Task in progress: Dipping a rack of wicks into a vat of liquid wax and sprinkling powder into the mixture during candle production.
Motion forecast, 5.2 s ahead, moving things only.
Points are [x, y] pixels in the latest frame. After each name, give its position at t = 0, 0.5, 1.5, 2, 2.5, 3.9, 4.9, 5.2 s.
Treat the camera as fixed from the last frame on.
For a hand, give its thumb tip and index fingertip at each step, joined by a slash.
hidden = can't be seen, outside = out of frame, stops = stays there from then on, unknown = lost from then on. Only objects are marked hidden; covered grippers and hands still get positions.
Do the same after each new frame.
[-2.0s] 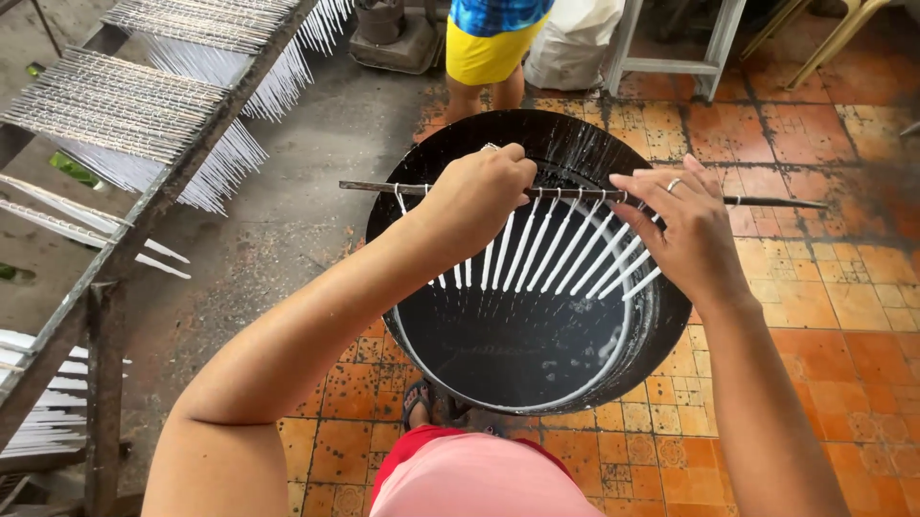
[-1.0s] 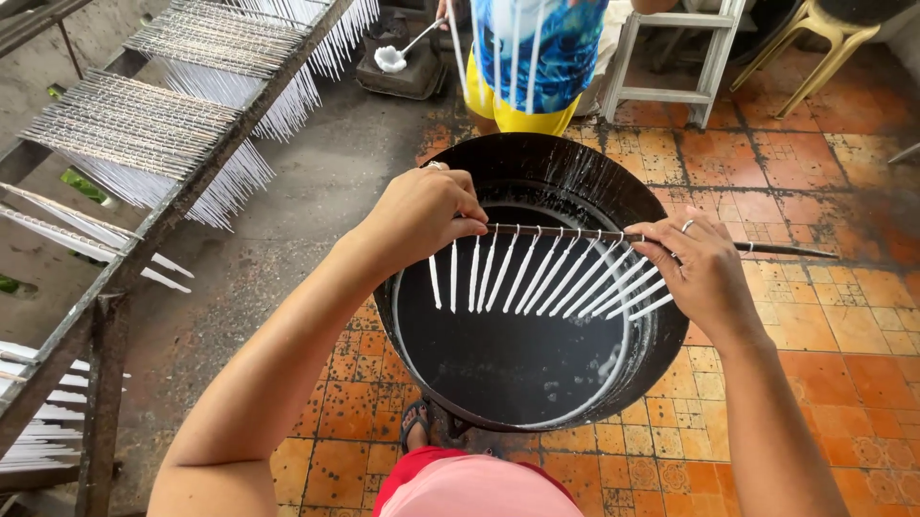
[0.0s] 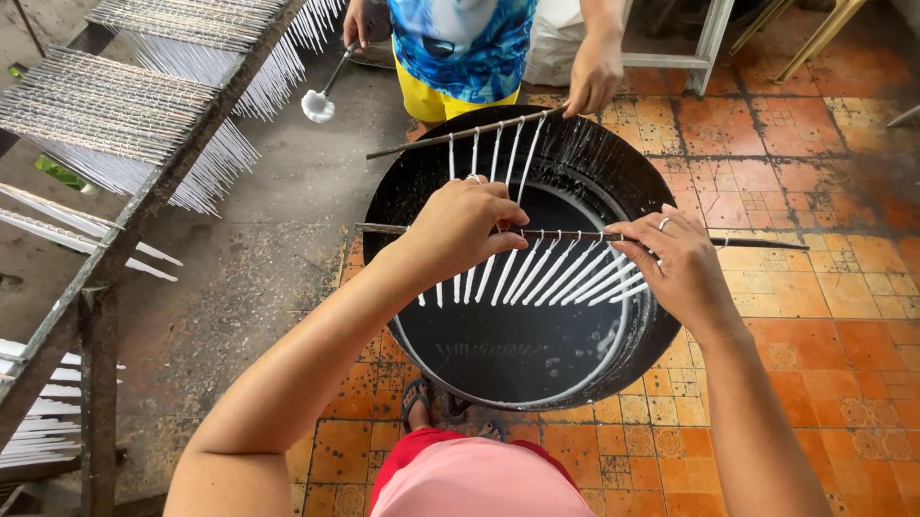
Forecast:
rod with hanging wax-coated wicks: [553, 250] [548, 265] [538, 292] [550, 295] [548, 295] [544, 298] [553, 305] [556, 314]
left hand: [520, 240]/[520, 222] [522, 257]/[523, 247] [524, 295]/[520, 292] [531, 296]/[529, 293] [528, 295]/[527, 294] [523, 302]/[519, 300] [524, 313]/[520, 308] [528, 322]/[522, 318]
right hand: [610, 243]/[609, 230] [591, 256]/[591, 246] [673, 317]/[694, 318] [677, 319]/[687, 322] [678, 320]/[686, 325] [672, 319]/[680, 321] [672, 324]/[688, 320] [670, 328]/[684, 321]

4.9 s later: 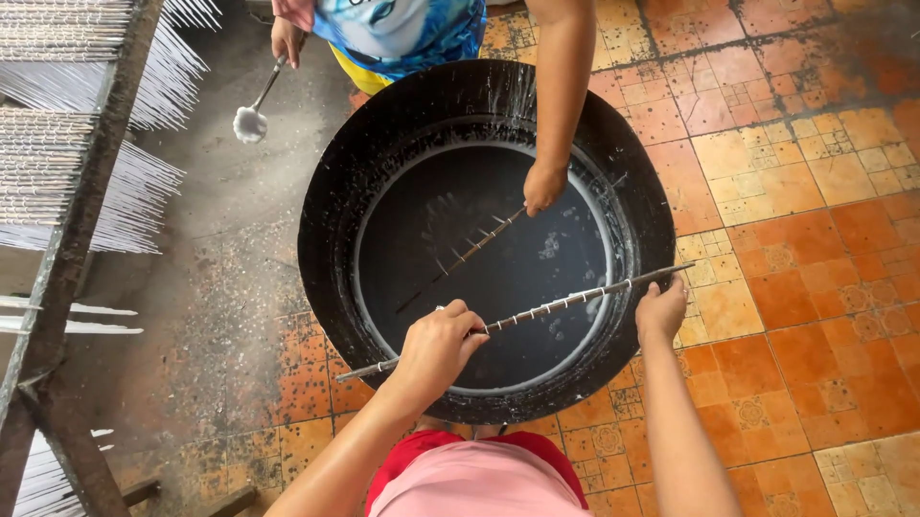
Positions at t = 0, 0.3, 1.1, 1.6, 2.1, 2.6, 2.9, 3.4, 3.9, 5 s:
rod with hanging wax-coated wicks: [515, 320] [519, 329] [475, 228] [457, 229] [467, 221] [454, 203] [465, 215] [487, 270] [484, 298] [494, 269]
left hand: [483, 337]/[478, 330] [489, 346]/[483, 341] [447, 239]/[441, 233] [438, 238]/[437, 237] [447, 238]/[443, 235] [430, 213]/[423, 208] [432, 217]/[423, 213] [452, 261]/[446, 252] [468, 292]/[452, 268] [468, 262]/[454, 258]
right hand: [655, 287]/[672, 278] [655, 289]/[669, 278] [656, 289]/[675, 276] [659, 282]/[683, 277] [662, 282]/[690, 278] [657, 283]/[675, 271] [656, 277]/[672, 265] [635, 227]/[662, 190] [546, 264]/[548, 249] [535, 246]/[535, 233]

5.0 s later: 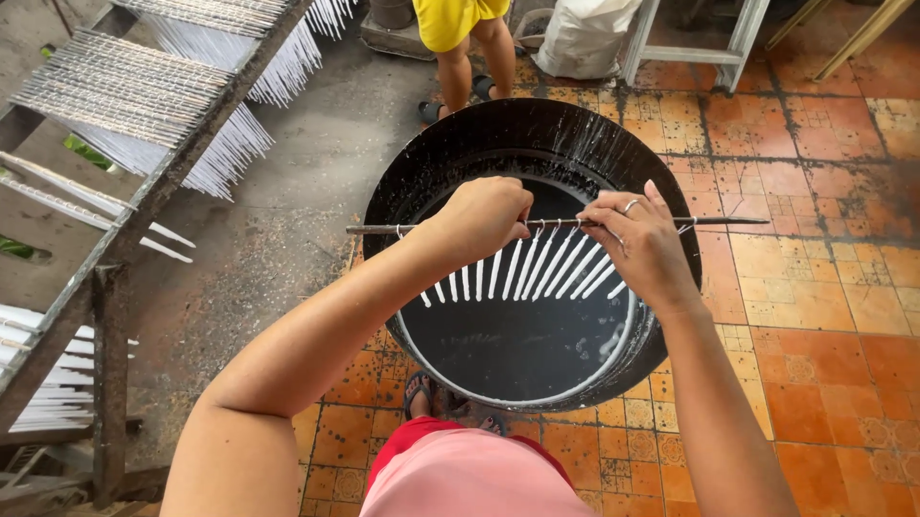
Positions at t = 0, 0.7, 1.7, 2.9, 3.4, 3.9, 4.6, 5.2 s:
rod with hanging wax-coated wicks: [543, 241] [509, 200] [510, 202] [546, 232] [551, 239] [551, 251] [571, 278] [574, 279]
left hand: [522, 232]/[513, 224] [493, 209]/[486, 200] [492, 206]/[484, 202] [515, 220]/[507, 212] [515, 228]/[506, 222] [517, 242]/[503, 240] [540, 266]/[527, 262] [549, 271]/[541, 261]
right hand: [584, 228]/[586, 217] [681, 309]/[731, 310] [683, 303]/[711, 300] unknown

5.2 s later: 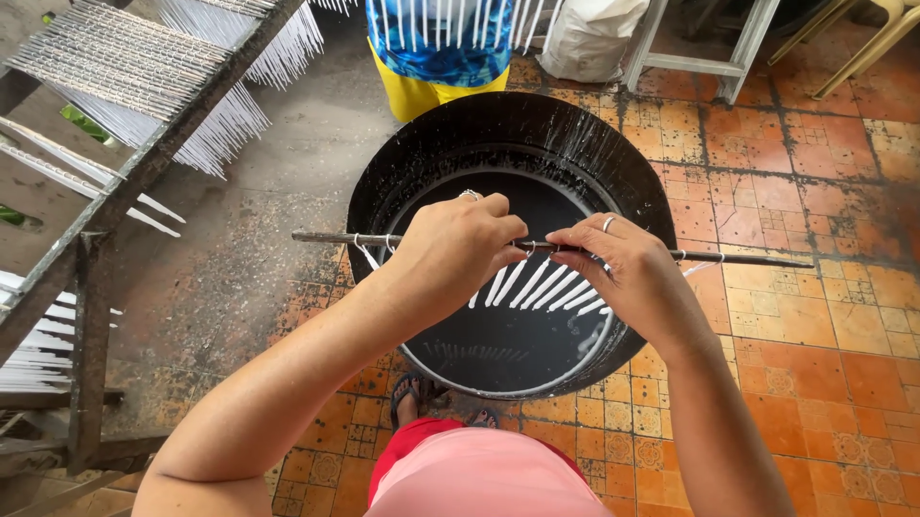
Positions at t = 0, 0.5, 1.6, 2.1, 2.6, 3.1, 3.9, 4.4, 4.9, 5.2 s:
rod with hanging wax-coated wicks: [538, 260] [536, 270] [511, 289] [512, 265] [536, 236] [545, 239] [547, 243] [534, 245] [530, 271] [533, 276]
left hand: [515, 252]/[508, 242] [503, 262]/[497, 254] [484, 296]/[480, 291] [484, 271]/[479, 267] [496, 225]/[488, 219] [506, 223]/[500, 214] [506, 225]/[502, 218] [509, 233]/[492, 231] [497, 267]/[490, 262] [500, 274]/[496, 269]
right hand: [554, 254]/[552, 245] [558, 260]/[552, 253] [646, 332]/[672, 334] [645, 319]/[684, 315] [638, 220]/[636, 207] [673, 227]/[673, 206] [625, 233]/[622, 220] [741, 238]/[784, 219] [649, 306]/[681, 310] [652, 306]/[678, 300]

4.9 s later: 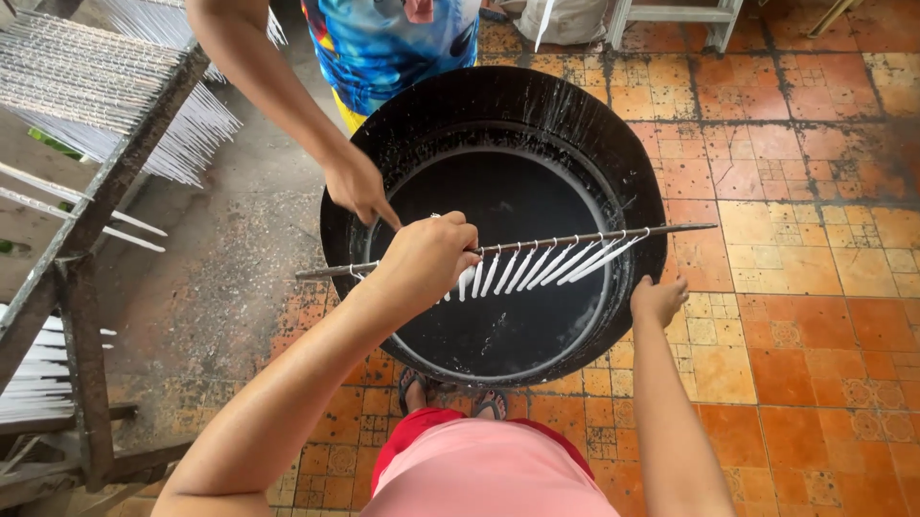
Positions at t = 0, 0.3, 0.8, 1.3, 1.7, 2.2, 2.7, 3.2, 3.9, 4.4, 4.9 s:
rod with hanging wax-coated wicks: [509, 258] [513, 262] [502, 229] [484, 238] [482, 226] [496, 196] [513, 239] [518, 246] [514, 240] [507, 273] [492, 231]
left hand: [474, 257]/[466, 253] [478, 264]/[475, 258] [469, 235]/[464, 229] [461, 247]/[456, 243] [459, 232]/[454, 229] [463, 192]/[455, 185] [471, 226]/[464, 222] [479, 238]/[470, 232] [476, 234]/[465, 233] [477, 274]/[471, 271] [466, 228]/[462, 224]
right hand: [644, 275]/[678, 276] [647, 275]/[673, 266] [650, 272]/[665, 267] [653, 266]/[669, 261] [654, 269]/[670, 264] [651, 269]/[665, 266] [652, 268]/[660, 267] [650, 270]/[662, 266] [646, 275]/[664, 264] [646, 274]/[663, 264] [649, 276]/[660, 272]

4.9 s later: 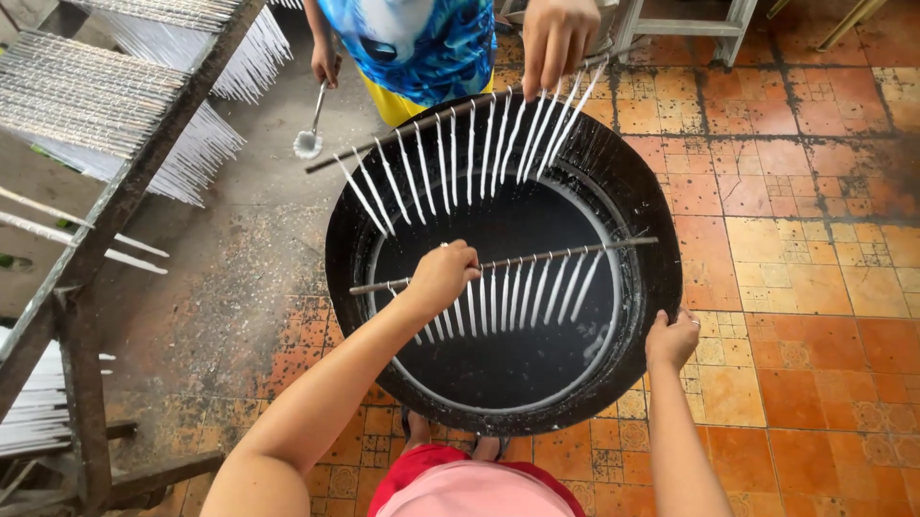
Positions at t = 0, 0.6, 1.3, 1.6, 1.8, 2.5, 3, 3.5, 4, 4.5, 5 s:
rod with hanging wax-coated wicks: [503, 277] [486, 256] [497, 261] [498, 269] [502, 277] [541, 293] [539, 302] [540, 307] [538, 316] [539, 302] [509, 258]
left hand: [476, 274]/[472, 270] [472, 267]/[467, 263] [475, 278]/[470, 272] [475, 278]/[469, 274] [477, 278]/[468, 272] [505, 287]/[495, 282] [470, 296]/[462, 274] [460, 307]/[452, 285] [484, 326]/[477, 269] [515, 296]/[504, 280] [483, 259]/[471, 254]
right hand: [662, 317]/[674, 313] [665, 315]/[681, 314] [666, 316]/[680, 313] [667, 314]/[678, 311] [664, 310]/[676, 307] [637, 272]/[637, 255] [647, 275]/[647, 265] [660, 284]/[657, 274] [659, 288]/[657, 274] [626, 283]/[626, 267] [654, 306]/[713, 297]

